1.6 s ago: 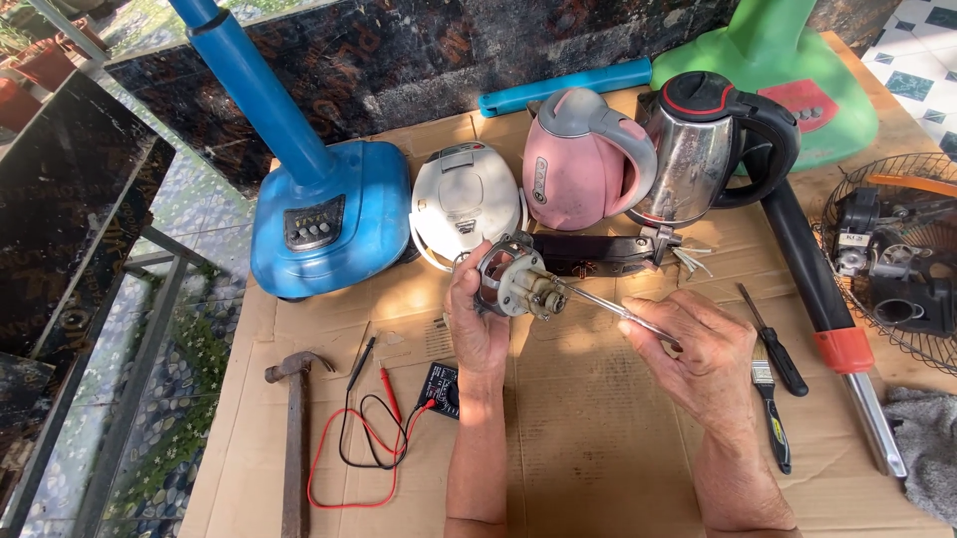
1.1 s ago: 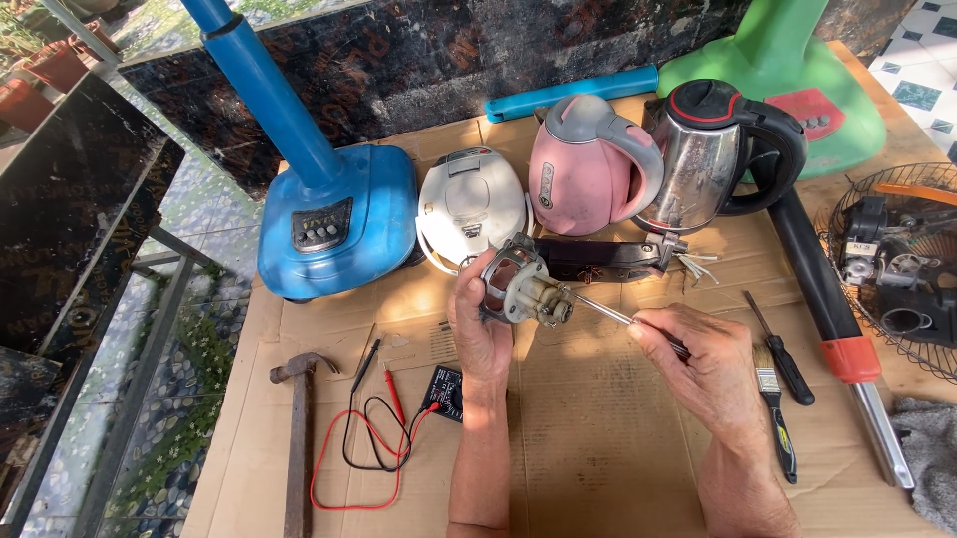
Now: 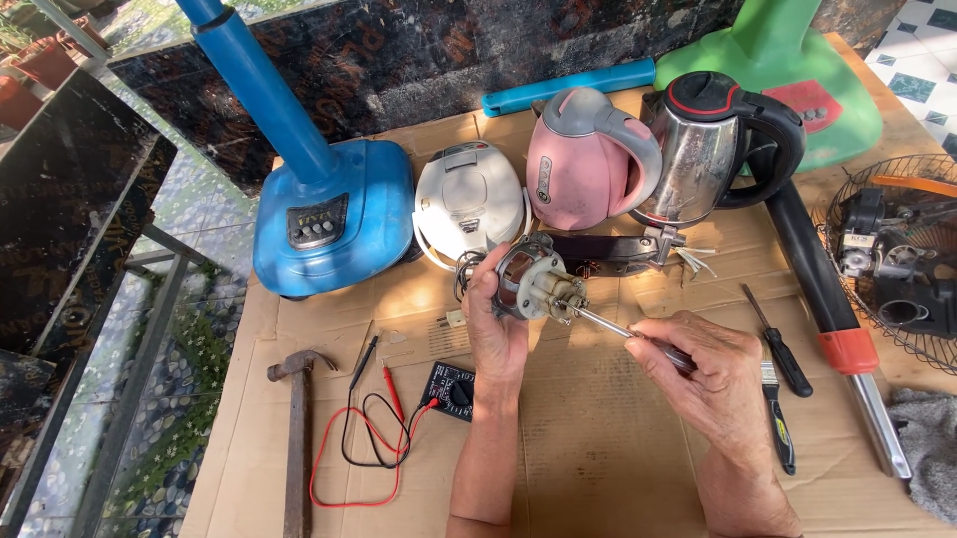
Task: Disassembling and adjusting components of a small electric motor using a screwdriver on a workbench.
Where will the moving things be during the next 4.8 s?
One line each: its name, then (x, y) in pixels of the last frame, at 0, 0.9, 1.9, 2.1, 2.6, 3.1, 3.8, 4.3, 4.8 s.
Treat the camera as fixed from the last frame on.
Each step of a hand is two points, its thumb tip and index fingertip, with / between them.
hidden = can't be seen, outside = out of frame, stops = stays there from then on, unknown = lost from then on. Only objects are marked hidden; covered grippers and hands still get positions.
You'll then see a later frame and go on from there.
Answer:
small electric motor with white plastic gearbox: (535, 282) (535, 284) (534, 285) (533, 282) (531, 282) (529, 282) (526, 280) (517, 279) (516, 278)
screwdriver with silver shaft and dark reddish handle: (636, 339) (638, 339) (631, 336) (629, 333) (626, 330) (621, 333) (622, 330) (610, 323) (610, 324)
left hand: (490, 273)/(504, 249) (497, 274)/(510, 248) (497, 277)/(507, 250) (494, 275)/(503, 250) (493, 276)/(503, 250) (483, 277)/(498, 249) (484, 277)/(491, 250) (474, 279)/(481, 250) (471, 278)/(478, 250)
right hand: (629, 340)/(636, 335) (630, 341)/(637, 335) (635, 343)/(636, 326) (632, 342)/(635, 322) (630, 339)/(628, 321) (631, 345)/(627, 324) (621, 330)/(627, 322) (609, 332)/(613, 316) (605, 322)/(612, 315)

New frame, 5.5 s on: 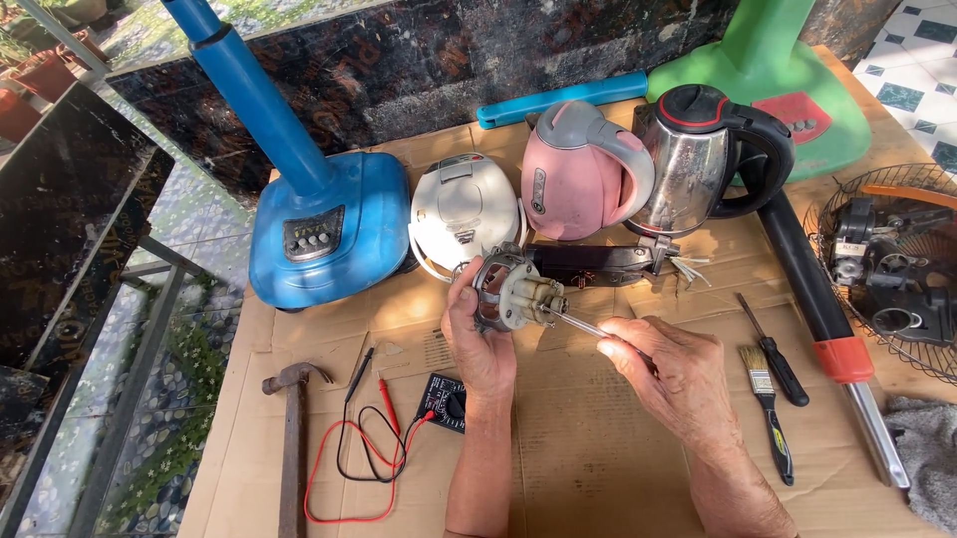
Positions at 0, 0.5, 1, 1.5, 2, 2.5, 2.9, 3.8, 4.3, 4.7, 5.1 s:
small electric motor with white plastic gearbox: (514, 293) (509, 290) (500, 288) (497, 286) (504, 289) (509, 292) (511, 294) (504, 299) stops
screwdriver with silver shaft and dark reddish handle: (607, 336) (618, 331) (613, 326) (603, 339) (603, 342) (619, 351) (613, 352) (601, 352) (592, 354) (615, 340) (608, 343)
left hand: (468, 290)/(476, 263) (461, 289)/(469, 258) (448, 290)/(457, 259) (443, 292)/(451, 260) (450, 292)/(462, 257) (459, 291)/(475, 256) (467, 294)/(478, 260) (452, 302)/(464, 267) (446, 297)/(461, 266) stops
right hand: (607, 339)/(604, 326) (620, 345)/(613, 325) (627, 344)/(608, 314) (616, 352)/(609, 333) (617, 350)/(605, 336) (622, 359)/(620, 339) (620, 361)/(618, 348) (609, 362)/(610, 351) (600, 359)/(597, 352) (622, 353)/(616, 333) (621, 353)/(612, 339)

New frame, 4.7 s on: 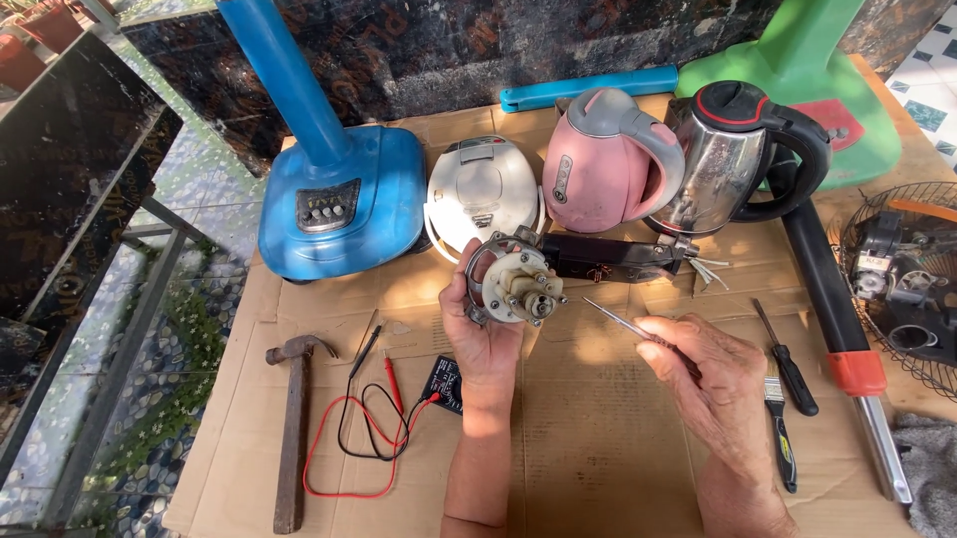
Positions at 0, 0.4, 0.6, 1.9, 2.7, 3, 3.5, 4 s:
small electric motor with white plastic gearbox: (513, 282) (518, 283) (518, 283) (525, 280) (520, 282) (528, 287) (530, 287) (539, 287)
left hand: (459, 275)/(476, 244) (463, 275)/(479, 243) (465, 279)/(479, 246) (481, 276)/(494, 246) (471, 270)/(487, 239) (480, 275)/(499, 242) (482, 277)/(500, 246) (492, 282)/(504, 252)

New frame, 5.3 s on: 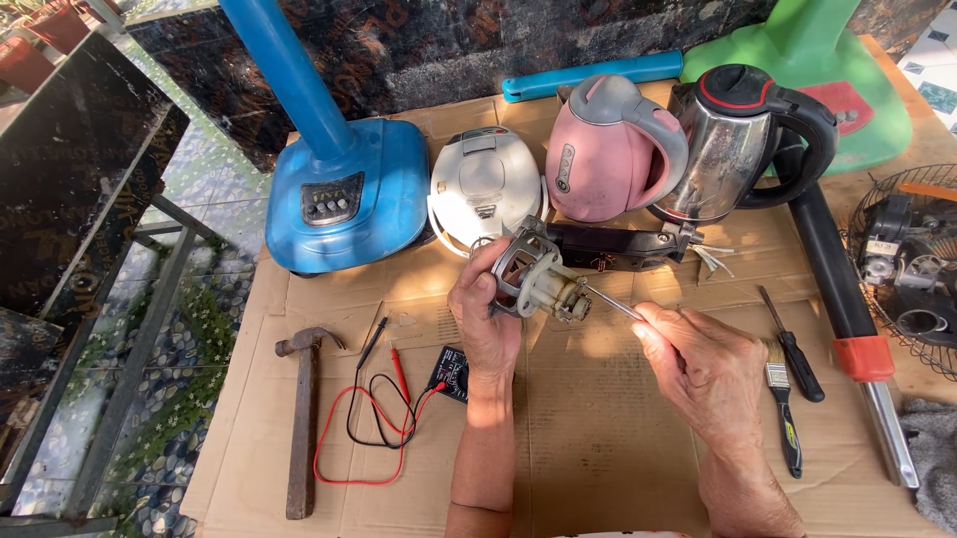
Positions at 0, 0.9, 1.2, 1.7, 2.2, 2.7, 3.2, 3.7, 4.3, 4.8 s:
screwdriver with silver shaft and dark reddish handle: (636, 315) (626, 327) (635, 335) (627, 326) (628, 318) (622, 345) (618, 343) (633, 338) (629, 335) (649, 332)
left hand: (487, 277)/(503, 244) (478, 294)/(494, 263) (481, 302)/(497, 269) (475, 284)/(490, 253) (475, 280)/(487, 247) (482, 283)/(498, 251) (485, 285)/(500, 250) (500, 279)/(513, 248) (492, 276)/(503, 246) (481, 277)/(497, 244)
right hand: (646, 320)/(640, 311) (643, 340)/(623, 324) (645, 346)/(625, 332) (630, 330)/(627, 326) (632, 322)/(616, 317) (624, 354)/(629, 344) (634, 348)/(619, 343) (640, 344)/(621, 334) (629, 335)/(626, 329) (654, 345)/(654, 326)

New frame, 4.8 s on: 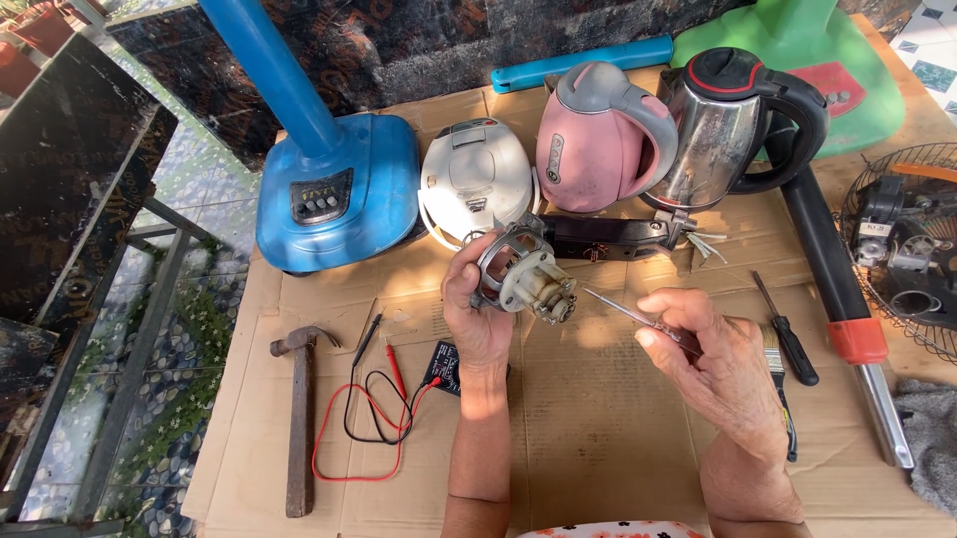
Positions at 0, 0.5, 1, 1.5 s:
screwdriver with silver shaft and dark reddish handle: (643, 318) (635, 319) (632, 321) (622, 315)
right hand: (648, 332)/(648, 312) (652, 325)/(641, 320) (652, 324)/(635, 327) (634, 330)/(626, 311)

